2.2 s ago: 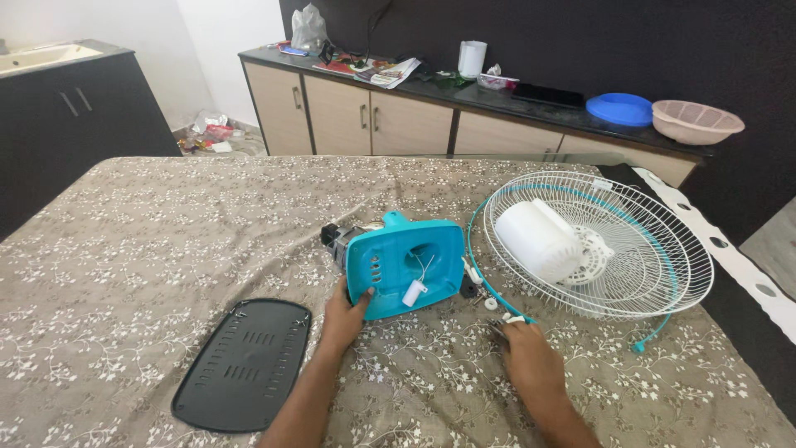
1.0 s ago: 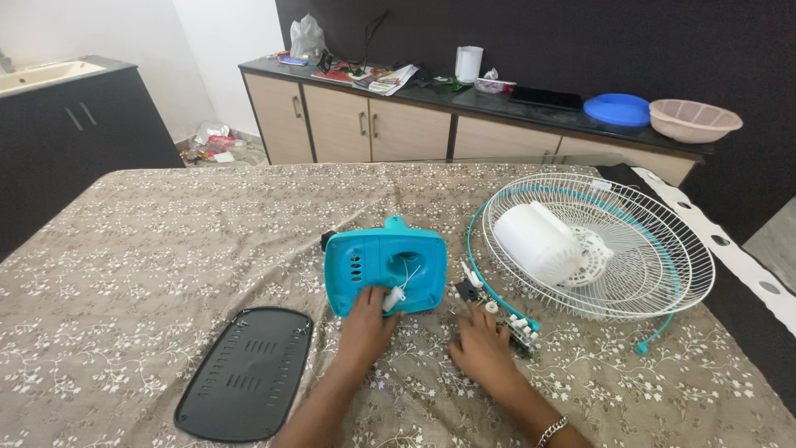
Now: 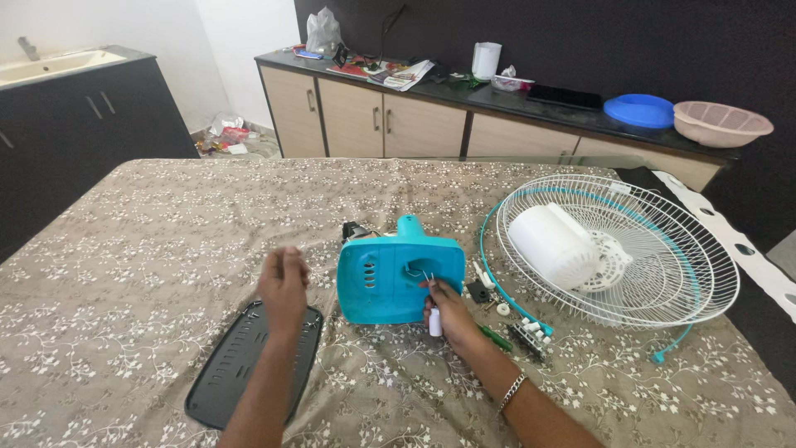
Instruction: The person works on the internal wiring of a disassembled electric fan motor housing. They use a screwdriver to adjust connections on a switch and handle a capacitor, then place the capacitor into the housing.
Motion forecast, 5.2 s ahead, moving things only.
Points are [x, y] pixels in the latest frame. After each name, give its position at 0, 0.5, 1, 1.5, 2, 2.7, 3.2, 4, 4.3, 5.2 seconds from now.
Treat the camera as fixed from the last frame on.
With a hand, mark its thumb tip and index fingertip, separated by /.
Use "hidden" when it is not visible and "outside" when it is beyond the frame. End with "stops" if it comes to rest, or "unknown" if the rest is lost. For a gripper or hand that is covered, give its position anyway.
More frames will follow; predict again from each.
teal plastic fan base: [400, 279] [400, 279] [400, 279] [400, 279] [400, 279] [385, 268] [384, 268] [380, 267] [386, 271] [390, 268]
left hand: [293, 248]/[301, 254] [369, 284]/[342, 233] [357, 259]/[346, 235] [347, 247]/[342, 218] [323, 213]/[314, 214] [352, 272]/[325, 249] [332, 255]/[321, 252] [352, 246]/[351, 219] [349, 249]/[349, 215] [326, 192]/[317, 194]
right hand: [433, 284]/[421, 289] [432, 288]/[421, 295] [432, 287]/[421, 296] [426, 291]/[416, 298] [427, 291]/[414, 293] [424, 293]/[415, 302] [429, 291]/[415, 292] [423, 259]/[430, 250] [428, 256]/[435, 250] [433, 257]/[442, 250]

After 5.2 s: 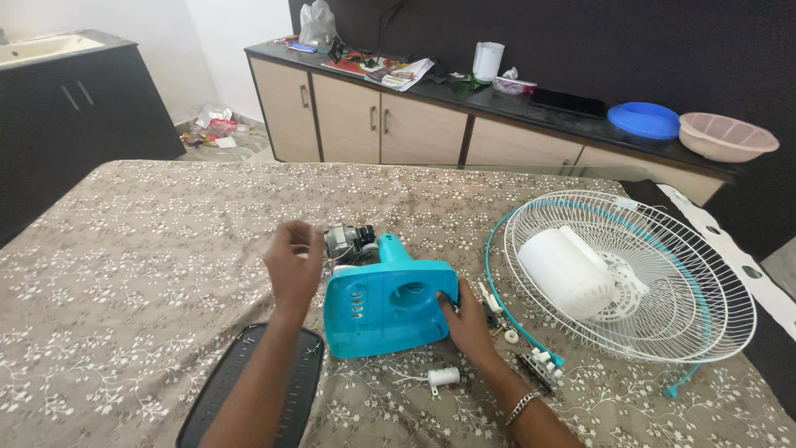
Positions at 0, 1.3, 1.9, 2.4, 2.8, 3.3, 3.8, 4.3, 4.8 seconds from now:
white cylindrical capacitor with wires: [444, 376] [458, 351] [437, 379] [434, 373] [420, 400] [416, 396] [408, 400] stops
left hand: [320, 228]/[310, 229] [411, 313]/[412, 305] [437, 352]/[441, 343] [428, 341]/[426, 341] [433, 362]/[422, 362] [426, 359]/[417, 356] [430, 369]/[413, 362] [429, 363]/[407, 356] [432, 365]/[408, 356]
right hand: [438, 293]/[446, 284] [457, 344]/[449, 331] [436, 374]/[438, 358] [470, 362]/[481, 352] [480, 360]/[482, 355] [476, 363]/[473, 351] [463, 364]/[465, 351] [449, 371]/[445, 360] [450, 370]/[451, 357]

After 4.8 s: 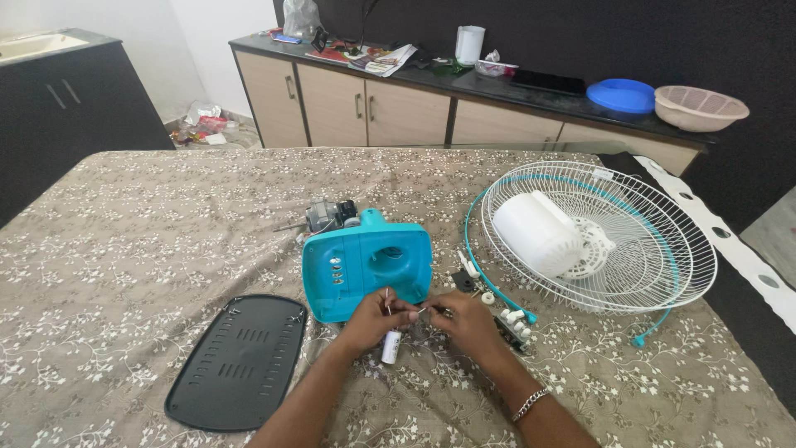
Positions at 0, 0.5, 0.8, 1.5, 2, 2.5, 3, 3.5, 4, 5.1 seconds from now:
white cylindrical capacitor with wires: [391, 347] [397, 341] [405, 340] hidden hidden hidden [439, 343] [425, 348] hidden hidden
left hand: [411, 316]/[389, 308] [408, 304]/[394, 296] [412, 304]/[398, 300] [416, 314]/[408, 319] [412, 313]/[419, 291] [405, 310]/[410, 302] [390, 289]/[395, 288] [413, 305]/[414, 297] [411, 305]/[416, 284] [392, 289]/[395, 299]
right hand: [425, 317]/[428, 307] [430, 306]/[422, 297] [426, 303]/[416, 300] [434, 301]/[431, 290] [420, 311]/[416, 305] [419, 313]/[416, 310] [427, 305]/[423, 304] [425, 305]/[424, 302] [428, 303]/[420, 303] [435, 294]/[433, 294]

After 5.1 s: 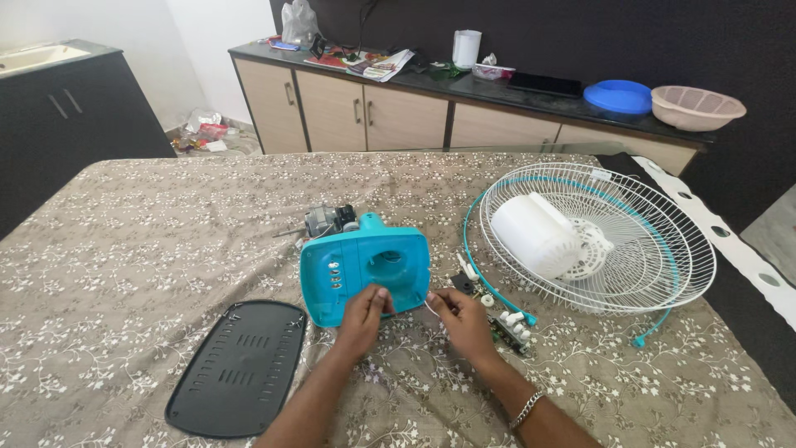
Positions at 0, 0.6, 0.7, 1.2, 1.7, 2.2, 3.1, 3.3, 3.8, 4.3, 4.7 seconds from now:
white cylindrical capacitor with wires: hidden [439, 344] [417, 339] [412, 324] [401, 319] [389, 315] hidden hidden hidden hidden hidden
green-handled screwdriver: [488, 336] [488, 336] [488, 336] [488, 336] [488, 336] [472, 324] [444, 304] [424, 295] [419, 317] [443, 290] [441, 293]
left hand: [386, 293]/[390, 303] [399, 302]/[405, 301] [389, 294]/[395, 294] [404, 314]/[400, 313] [419, 318]/[412, 300] [408, 311]/[406, 300] [415, 339]/[420, 330] [416, 341]/[418, 331] [418, 346]/[415, 336] [419, 342]/[419, 336] [415, 337]/[417, 331]
right hand: [430, 298]/[428, 298] [418, 313]/[419, 301] [422, 310]/[425, 297] [431, 296]/[419, 296] [428, 305]/[421, 296] [455, 332]/[461, 313] [456, 288]/[445, 285] [447, 299]/[448, 283] [425, 321]/[419, 306] [436, 295]/[433, 295] [434, 299]/[430, 297]

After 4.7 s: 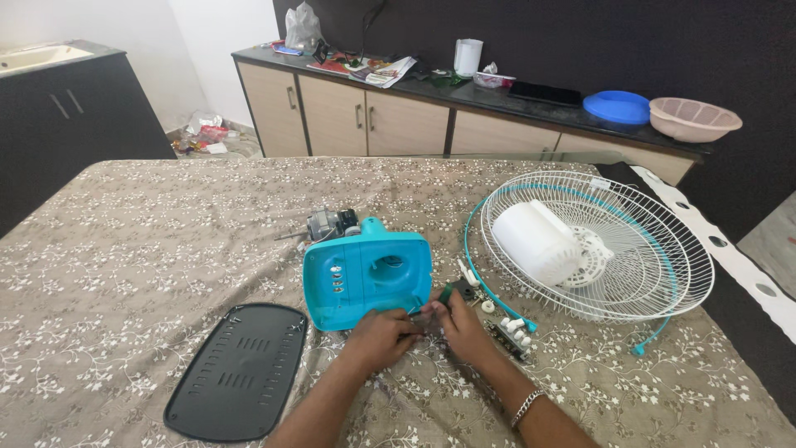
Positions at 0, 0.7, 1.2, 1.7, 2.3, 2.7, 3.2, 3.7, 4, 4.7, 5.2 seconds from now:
green-handled screwdriver: [444, 297] [440, 300] [438, 302] [459, 286] [447, 297] [442, 299] [440, 303] [451, 288] [449, 292] stops
left hand: [417, 341]/[419, 335] [414, 340]/[421, 333] [414, 341]/[419, 334] [423, 349]/[427, 335] [414, 342]/[419, 336] [413, 340]/[419, 336] [413, 341]/[418, 336] [421, 355]/[419, 341] [417, 348]/[415, 338] [398, 303]/[398, 291] [409, 312]/[409, 307]
right hand: [437, 303]/[432, 301] [433, 309]/[429, 310] [433, 309]/[428, 312] [451, 292]/[445, 290] [439, 304]/[431, 309] [436, 308]/[429, 309] [434, 310]/[432, 312] [447, 302]/[452, 285] [448, 315]/[449, 306] [412, 338]/[417, 321] [414, 316]/[413, 307]

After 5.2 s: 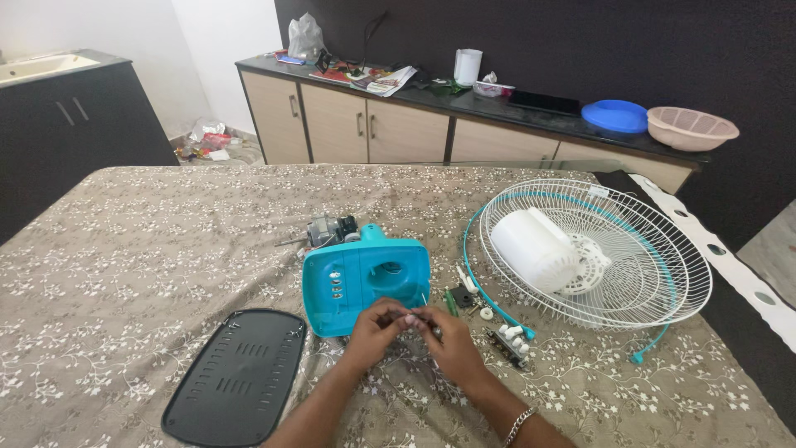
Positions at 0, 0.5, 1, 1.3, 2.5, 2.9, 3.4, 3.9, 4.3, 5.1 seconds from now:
white cylindrical capacitor with wires: [423, 339] [428, 345] [426, 353] [432, 351] [440, 353] [442, 351] [436, 347] [429, 343] stops
left hand: [409, 320]/[409, 314] [379, 302]/[379, 292] [385, 313]/[391, 302] [388, 320]/[393, 309] [389, 316]/[394, 300] [390, 319]/[395, 310] [389, 314]/[390, 313] [396, 313]/[385, 301] [393, 307]/[386, 293] [404, 327]/[404, 308]
right hand: [414, 324]/[412, 315] [402, 315]/[395, 319] [397, 316]/[395, 327] [404, 317]/[399, 320] [403, 319]/[399, 325] [407, 314]/[417, 327] [398, 324]/[403, 317] [406, 307]/[407, 305] [407, 305]/[402, 308] [422, 291]/[414, 292]

